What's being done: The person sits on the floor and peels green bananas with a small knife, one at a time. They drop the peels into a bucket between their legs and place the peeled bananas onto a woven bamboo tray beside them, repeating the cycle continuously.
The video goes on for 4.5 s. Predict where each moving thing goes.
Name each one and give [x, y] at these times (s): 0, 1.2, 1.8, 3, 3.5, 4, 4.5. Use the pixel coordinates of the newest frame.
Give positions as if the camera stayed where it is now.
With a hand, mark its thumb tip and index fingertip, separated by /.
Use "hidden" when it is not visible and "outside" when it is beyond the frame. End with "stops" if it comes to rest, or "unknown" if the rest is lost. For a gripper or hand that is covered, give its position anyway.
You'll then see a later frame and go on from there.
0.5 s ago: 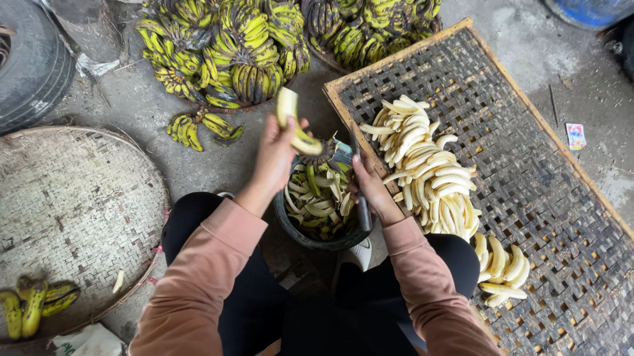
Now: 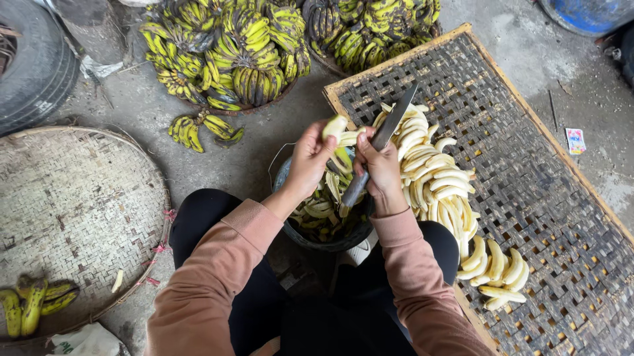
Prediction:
knife with grey handle: [381, 141] [391, 147] [424, 141] [309, 157] [308, 148] [367, 146] [417, 144]
pale peeled banana: [336, 133] [275, 107] [313, 134] [294, 118] [299, 123] [323, 143] [366, 149]
strip of banana peel: [353, 137] [341, 131] hidden hidden hidden hidden hidden
left hand: [335, 136]/[337, 121] [257, 104]/[263, 99] [316, 122]/[320, 114] [271, 93]/[285, 84] [277, 103]/[294, 96] [304, 121]/[316, 114] [379, 137]/[381, 132]
right hand: [361, 136]/[358, 134] [376, 137]/[370, 145] [406, 130]/[403, 128] [320, 174]/[313, 142] [321, 167]/[314, 138] [330, 155]/[325, 134] [415, 151]/[440, 121]

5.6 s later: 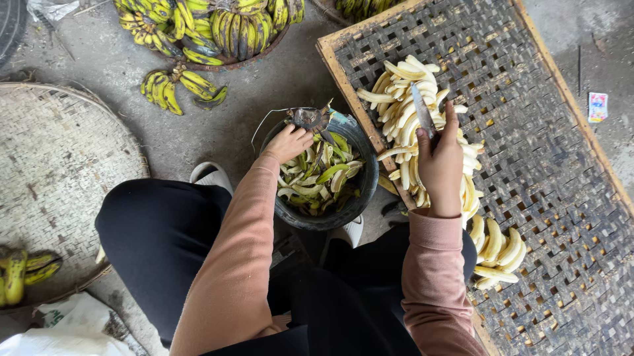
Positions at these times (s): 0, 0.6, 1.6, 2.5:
knife with grey handle: [426, 119] [422, 123] [394, 124] [366, 136]
left hand: [303, 142]/[309, 139] [300, 150]/[304, 150] [316, 163]/[310, 152] [322, 135]/[336, 122]
right hand: [421, 130]/[455, 103] [414, 133]/[439, 108] [390, 137]/[408, 112] [372, 124]/[351, 130]

